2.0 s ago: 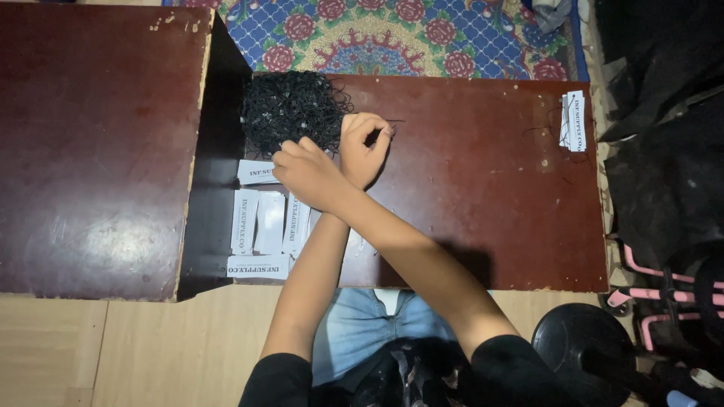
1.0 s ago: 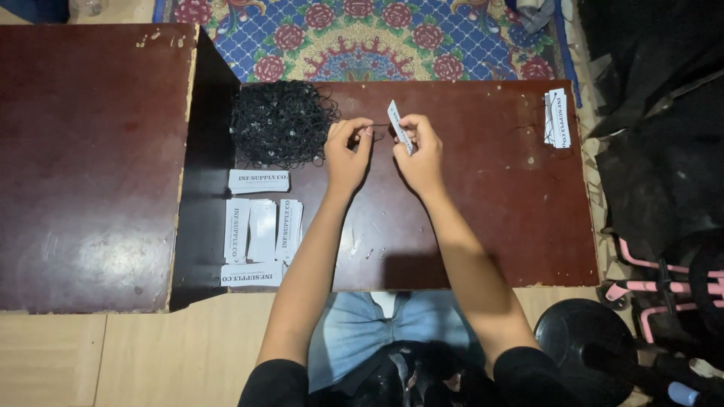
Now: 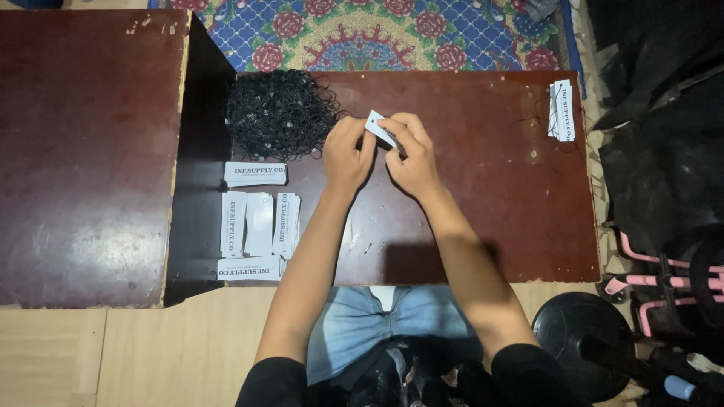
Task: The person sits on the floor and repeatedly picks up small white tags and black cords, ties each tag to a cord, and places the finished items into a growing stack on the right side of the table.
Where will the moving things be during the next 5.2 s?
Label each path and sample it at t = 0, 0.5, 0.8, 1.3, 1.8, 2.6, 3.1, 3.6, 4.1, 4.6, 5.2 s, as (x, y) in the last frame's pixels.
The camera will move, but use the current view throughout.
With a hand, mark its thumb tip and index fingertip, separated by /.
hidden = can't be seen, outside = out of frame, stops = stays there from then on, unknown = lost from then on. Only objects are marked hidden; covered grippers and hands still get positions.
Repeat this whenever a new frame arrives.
white printed tag: (381, 129) (383, 128) (384, 131) (391, 127) (377, 130) (355, 123) (348, 122) (357, 122) (390, 116) (544, 82) (571, 101)
thin black cord: hidden hidden hidden hidden (378, 126) (372, 131) (373, 132) (363, 125) (383, 136) (484, 117) (569, 101)
left hand: (370, 130)/(372, 125) (382, 136)/(381, 128) (384, 139)/(383, 131) (388, 142)/(386, 133) (354, 121)/(355, 122) (332, 119)/(333, 115) (329, 120)/(327, 115) (341, 122)/(338, 117) (365, 129)/(359, 119) (352, 135)/(365, 111) (361, 128)/(365, 115)
right hand: (395, 148)/(382, 123) (387, 135)/(386, 126) (386, 134)/(388, 129) (394, 130)/(396, 126) (411, 125)/(411, 127) (400, 131)/(399, 130) (394, 136)/(394, 135) (376, 148)/(380, 139) (390, 136)/(399, 129) (530, 107)/(544, 100) (566, 126)/(578, 117)

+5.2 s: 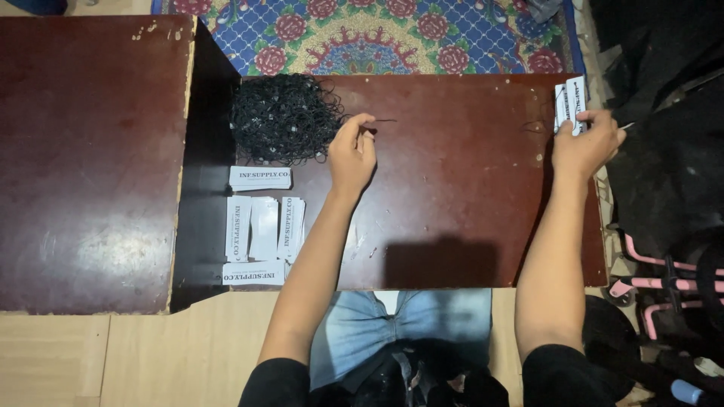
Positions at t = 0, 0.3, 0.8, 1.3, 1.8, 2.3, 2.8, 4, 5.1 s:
thin black cord: hidden hidden hidden hidden (375, 121) (366, 115) (363, 129) (377, 119) (381, 118)
left hand: (365, 132)/(369, 119) (366, 133)/(370, 120) (366, 133)/(371, 122) (366, 133)/(371, 123) (348, 129)/(352, 116) (343, 137)/(350, 114) (347, 138)/(357, 120) (388, 140)/(390, 130) (387, 146)/(392, 135)
right hand: (570, 129)/(583, 119) (559, 126)/(578, 117) (559, 101)/(576, 95) (561, 103)/(573, 98) (458, 109)/(464, 99) (371, 128)/(372, 123) (372, 130)/(374, 127) (403, 115)/(406, 106) (397, 121)/(396, 113)

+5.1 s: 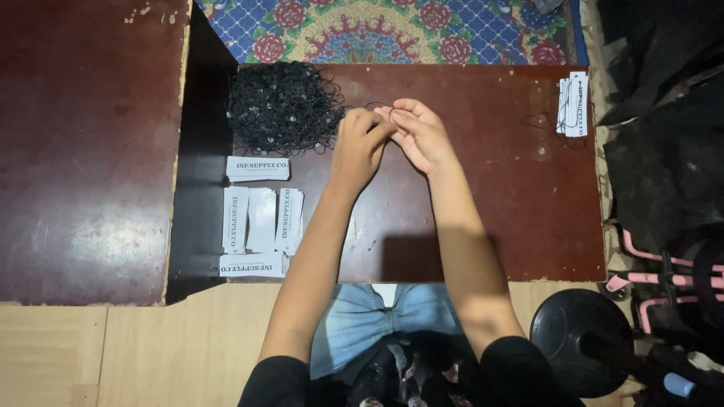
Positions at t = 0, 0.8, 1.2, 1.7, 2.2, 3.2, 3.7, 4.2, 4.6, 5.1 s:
white printed tag: (258, 167) (258, 167) (258, 167) (251, 167) (249, 166) (249, 166) (262, 131) (389, 114) (398, 121) (397, 123)
thin black cord: (382, 109) (375, 106) (381, 112) (378, 112) (378, 112) (376, 112) (380, 114) (374, 126) (366, 113) (367, 107)
left hand: (388, 137)/(393, 126) (382, 125)/(378, 121) (385, 128)/(377, 130) (387, 128)/(382, 131) (386, 129)/(381, 131) (384, 127)/(380, 128) (382, 127)/(378, 127) (374, 120)/(370, 118) (372, 116)/(371, 111) (374, 119)/(374, 112)
right hand: (399, 112)/(398, 104) (412, 104)/(430, 83) (289, 170)/(285, 159) (280, 173)/(275, 172) (277, 169)/(267, 164) (274, 171)/(271, 173) (294, 137)/(296, 133) (391, 127)/(403, 122) (398, 126)/(399, 114) (387, 127)/(395, 115)

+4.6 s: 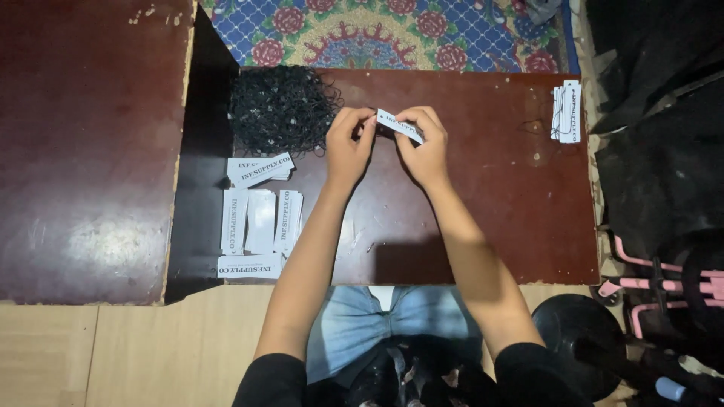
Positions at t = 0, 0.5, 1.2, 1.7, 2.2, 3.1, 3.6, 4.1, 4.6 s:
white printed tag: (399, 125) (398, 127) (396, 130) (388, 128) (392, 130) (362, 115) (364, 120) (367, 121) (383, 120)
thin black cord: (369, 118) (370, 112) (373, 111) (375, 111) (377, 110) (394, 134) (397, 131) (377, 128) (383, 130)
left hand: (374, 120)/(373, 116) (376, 124)/(376, 116) (384, 132)/(382, 124) (384, 133)/(384, 126) (388, 137)/(391, 127) (335, 111)/(338, 111) (339, 116)/(341, 112) (348, 118)/(348, 113) (367, 125)/(367, 119)
right hand: (400, 131)/(401, 119) (389, 131)/(396, 120) (390, 130)/(394, 126) (389, 134)/(390, 125) (395, 133)/(397, 128) (425, 132)/(425, 134) (423, 128)/(424, 126) (388, 144)/(395, 130) (388, 140)/(395, 128)

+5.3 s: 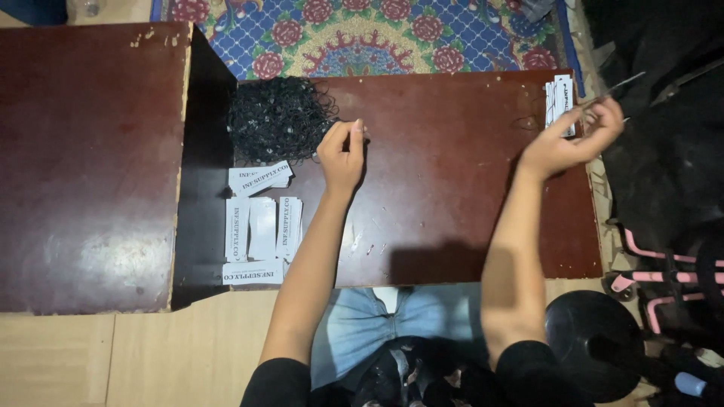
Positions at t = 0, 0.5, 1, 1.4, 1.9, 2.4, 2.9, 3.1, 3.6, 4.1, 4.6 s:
white printed tag: (605, 94) (572, 98) (563, 102) stops
thin black cord: (494, 120) (567, 112) (559, 111) stops
thin black cord: hidden hidden hidden hidden hidden (346, 129) (370, 117) (368, 116) (376, 126) (371, 127) (363, 121)
left hand: (358, 123)/(361, 129) (356, 121)/(360, 129) (356, 120)/(360, 129) (352, 119)/(356, 127) (334, 118)/(339, 126) (329, 118)/(336, 126) (355, 123)/(352, 121) (356, 125)/(347, 108) (370, 130)/(370, 133) (364, 125)/(372, 130) (369, 131)/(368, 134)
right hand: (579, 109)/(591, 106) (561, 123)/(572, 113) (562, 123)/(570, 116) (465, 122)/(466, 117) (343, 142)/(337, 127) (353, 131)/(354, 118) (388, 109)/(395, 98) (394, 106)/(394, 95) (399, 108)/(396, 100) (386, 124)/(383, 123) (447, 102)/(448, 96)

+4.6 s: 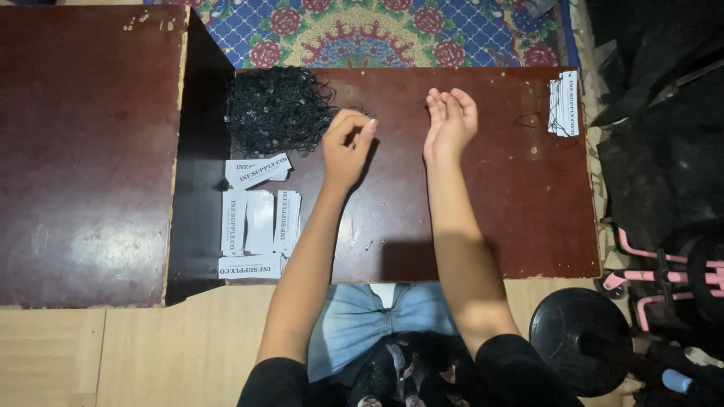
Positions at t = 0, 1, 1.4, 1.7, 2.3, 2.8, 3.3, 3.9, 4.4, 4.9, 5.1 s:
white printed tag: (262, 171) (262, 171) (262, 171) (262, 171) (253, 177) (249, 173) (248, 174) (246, 168) (366, 95) (385, 125) (381, 129)
thin black cord: (366, 114) (352, 124) (353, 125) (365, 118) (369, 120) (369, 118) (369, 119) (369, 118) (366, 117) hidden hidden
left hand: (373, 125)/(372, 128) (326, 109)/(331, 99) (330, 111)/(329, 97) (357, 115)/(358, 103) (370, 119)/(366, 112) (369, 118)/(366, 111) (369, 118)/(366, 111) (368, 118)/(365, 111) (362, 123)/(359, 112) (363, 116)/(361, 108) (364, 117)/(364, 109)
right hand: (451, 97)/(453, 91) (371, 140)/(372, 147) (374, 140)/(376, 148) (368, 139)/(366, 137) (280, 177)/(274, 172) (273, 170)/(266, 167) (272, 176)/(257, 162) (263, 179)/(251, 158) (371, 120)/(374, 103) (393, 139)/(384, 117) (391, 141)/(376, 117)

